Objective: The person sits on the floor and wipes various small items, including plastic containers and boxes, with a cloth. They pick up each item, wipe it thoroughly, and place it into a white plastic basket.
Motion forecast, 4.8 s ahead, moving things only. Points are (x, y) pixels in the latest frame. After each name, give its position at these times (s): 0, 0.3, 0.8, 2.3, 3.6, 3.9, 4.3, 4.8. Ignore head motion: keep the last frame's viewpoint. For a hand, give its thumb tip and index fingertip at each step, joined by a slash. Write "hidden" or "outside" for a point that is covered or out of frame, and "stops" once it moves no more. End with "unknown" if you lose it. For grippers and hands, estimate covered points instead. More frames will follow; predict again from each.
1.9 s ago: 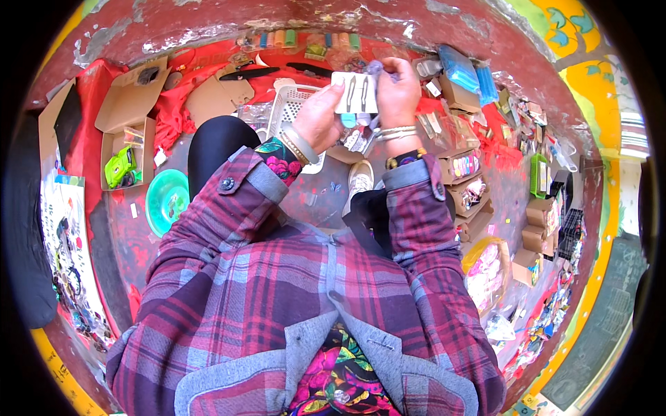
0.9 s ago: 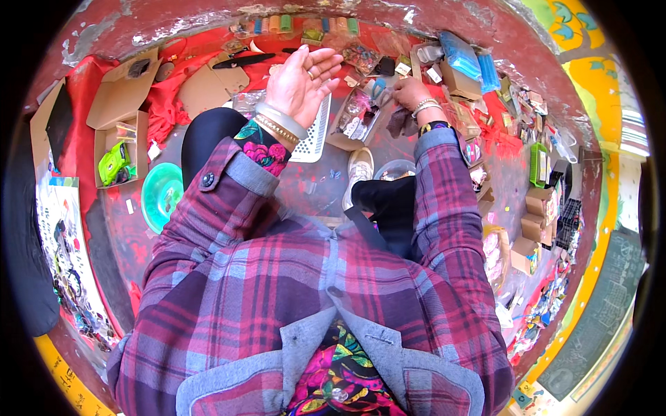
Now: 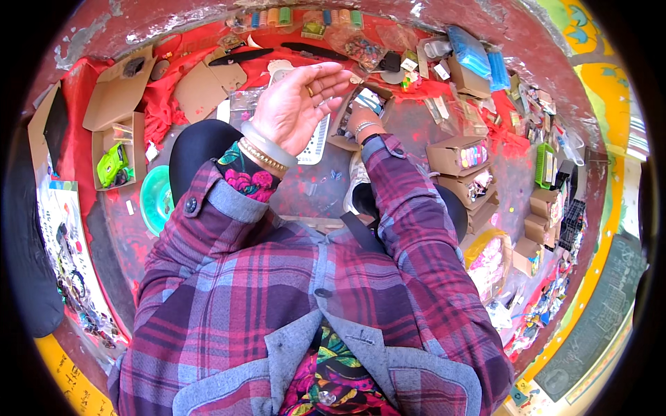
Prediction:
purple-grey cloth: hidden hidden hidden (359, 123) (370, 211) (367, 204) (401, 226) (483, 159)
white card with dark hairpins: (367, 101) (368, 99) (370, 101) hidden (397, 122) (397, 122) (397, 122) hidden
white card with cream hair clips: hidden hidden hidden hidden (384, 190) (381, 184) (409, 199) (428, 143)
left hand: (310, 64)/(336, 66) (314, 68)/(338, 70) (319, 72)/(343, 75) (317, 74)/(339, 79) (318, 86)/(330, 89) (323, 87)/(335, 90) (337, 90)/(350, 93) (383, 103)/(409, 128)
right hand: (352, 114)/(357, 110) (352, 111)/(357, 103) (354, 108)/(361, 103) (360, 98)/(370, 96) (382, 199)/(383, 201) (385, 199)/(386, 196) (408, 207)/(403, 207) (445, 182)/(451, 172)

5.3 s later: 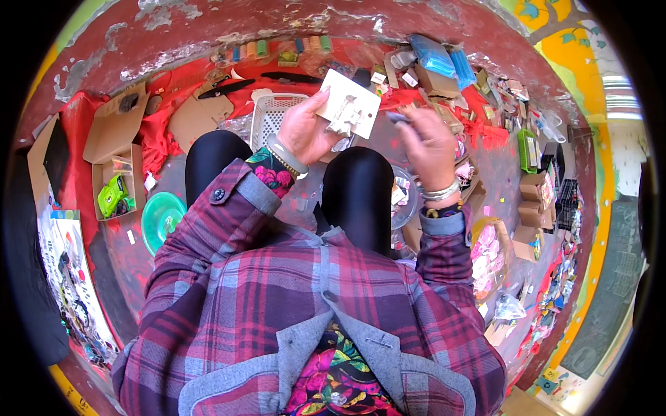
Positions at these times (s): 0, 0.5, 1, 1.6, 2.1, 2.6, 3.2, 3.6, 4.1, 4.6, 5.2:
purple-grey cloth: (399, 116) (338, 99) (391, 99) (397, 113) (380, 137) (403, 118) (339, 89) (350, 124) (403, 126) (347, 137) (333, 137)
white card with cream hair clips: (349, 104) (333, 111) (347, 105) (350, 109) (342, 87) (349, 105) (324, 80) (300, 66) (379, 90) (343, 119) hidden
left hand: (326, 90)/(352, 89) (334, 101)/(350, 91) (319, 87)/(344, 85) (322, 89)/(344, 86) (310, 73)/(332, 67) (327, 81)/(344, 83) (299, 80)/(317, 69) (276, 70)/(294, 57) (281, 64)/(299, 61) (274, 73)/(294, 69) (280, 75)/(300, 72)
right hand: (404, 125)/(405, 113) (341, 106)/(341, 84) (416, 85)/(409, 72) (412, 97)/(408, 92) (370, 96)/(365, 99) (388, 86)/(381, 91) (342, 94)/(352, 71) (353, 92)/(348, 90) (395, 100)/(390, 104) (358, 124)/(356, 125) (333, 125)/(333, 127)

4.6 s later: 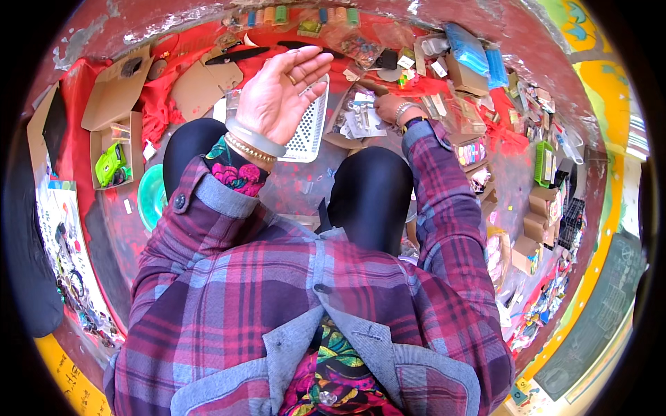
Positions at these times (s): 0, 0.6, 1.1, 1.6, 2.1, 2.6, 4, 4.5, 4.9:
purple-grey cloth: (364, 123) (349, 120) (368, 126) (391, 134) (416, 144) (378, 210) (404, 150) (357, 74) (355, 69)
white card with cream hair clips: (363, 104) hidden hidden hidden (356, 122) stops
brown card with gold hair clip: hidden hidden hidden hidden (404, 177) (404, 177) (394, 109) (356, 100) (331, 67)
left hand: (288, 52)/(315, 49) (296, 56)/(322, 54) (299, 57)/(325, 56) (297, 57)/(322, 58) (301, 61)/(326, 61) (320, 77)/(335, 77) (372, 83)/(390, 77) (343, 64)/(363, 54) (308, 46)/(327, 34)
right hand: (378, 111)/(376, 111) (351, 107)/(351, 108) (348, 120)/(351, 117) (340, 126)/(345, 122) (404, 129)/(402, 129) (382, 195)/(383, 196) (405, 122)/(399, 118) (367, 80)/(371, 63) (349, 93)/(346, 73)

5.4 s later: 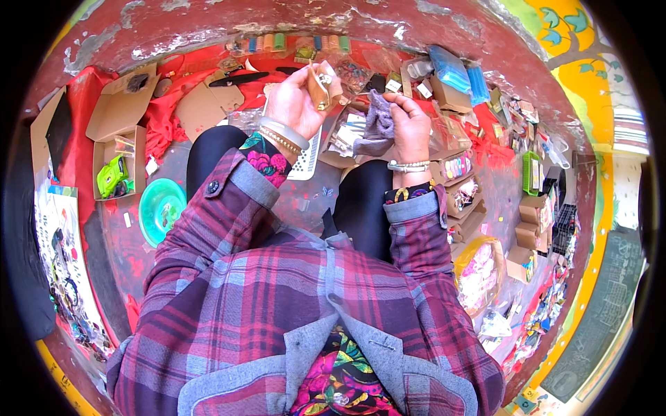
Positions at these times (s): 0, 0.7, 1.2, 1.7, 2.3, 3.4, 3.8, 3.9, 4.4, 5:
purple-grey cloth: (377, 125) (389, 126) (401, 116) (350, 140) hidden (416, 220) (374, 225) (368, 219) (381, 216) (399, 212)
brown card with gold hair clip: (321, 87) (332, 96) (381, 85) (348, 116) stops
left hand: (300, 66)/(321, 62) (324, 63)/(359, 76) (284, 61)/(315, 63) (283, 68)/(309, 69) (294, 75)/(315, 77) (317, 86)/(331, 89) (324, 94)/(335, 98) (325, 96)/(335, 100) (324, 98)/(332, 102) (334, 101)/(346, 105)
right hand: (392, 104)/(385, 96) (391, 98)/(388, 86) (386, 93)/(387, 97) (354, 117)/(355, 110) (343, 125)/(353, 109) (415, 200)/(412, 195) (375, 212)/(380, 209) (370, 206)/(381, 202) (365, 195)/(377, 195) (408, 193)/(406, 189)

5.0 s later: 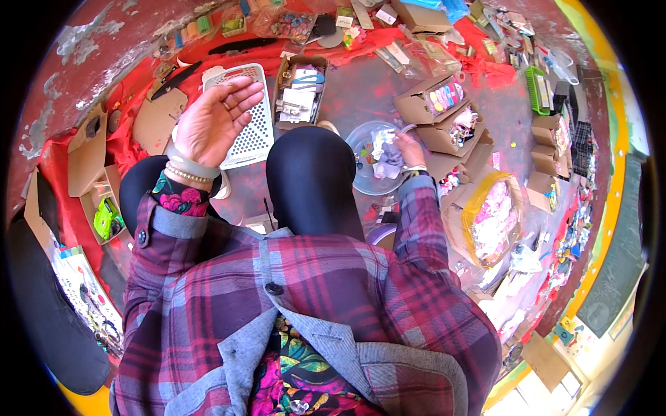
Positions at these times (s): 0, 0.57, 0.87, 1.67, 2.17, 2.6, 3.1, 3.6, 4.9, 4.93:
purple-grey cloth: (388, 162) (311, 120) (314, 79) (246, 73) (314, 79) (338, 69) (306, 101) hidden (370, 173) (368, 172)
clear packet with flower hair clip: (383, 140) (201, 115) (160, 112) (138, 129) (132, 111) (241, 48) (292, 81) hidden (304, 103) (304, 103)
left hand: (225, 85)/(248, 79) (243, 83)/(271, 54) (214, 74)/(242, 51) (226, 88)/(252, 69) (177, 70)/(206, 41) (172, 66)/(208, 44) (156, 78)/(189, 58) (166, 80)/(198, 60) (226, 75)/(248, 71) (224, 76)/(246, 73)
right hand: (393, 139)/(392, 134) (303, 72)/(294, 56) (329, 28)/(319, 23) (245, 40)/(249, 34) (310, 48)/(296, 35) (326, 27)/(321, 25) (316, 86)/(317, 85) (314, 102)/(316, 100) (378, 160)/(381, 164) (376, 159)/(380, 162)

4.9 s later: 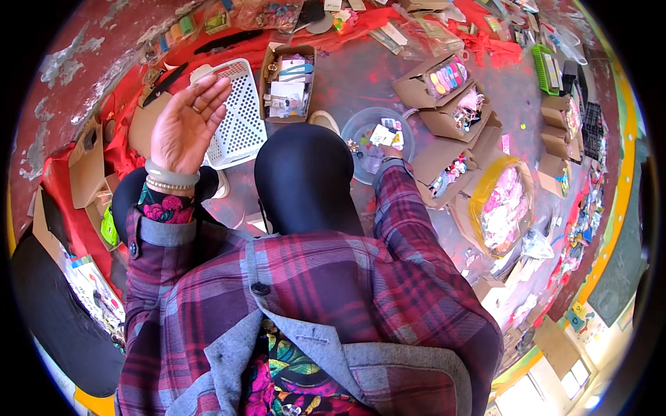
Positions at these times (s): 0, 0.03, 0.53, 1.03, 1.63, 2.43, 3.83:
purple-grey cloth: (373, 159) (371, 158) (362, 152) (368, 153) (376, 154) (260, 114) (190, 113)
small white card with pale clip: (382, 135) (382, 135) (382, 135) (366, 134) (369, 128) (87, 212) (81, 217)
white card with dark beaded clip: hidden hidden hidden hidden (382, 125) (210, 56) hidden
left hand: (190, 86)/(214, 77) (188, 88)/(213, 79) (187, 94)/(212, 85) (193, 91)/(215, 83) (198, 93)/(224, 83) (184, 96)/(199, 62) (198, 99)/(212, 69)
right hand: (380, 145)/(384, 149) (378, 144)/(382, 147) (367, 138)/(377, 137) (375, 143)/(387, 137) (375, 131)/(382, 131) (230, 71)/(231, 76) (193, 96)/(186, 69)

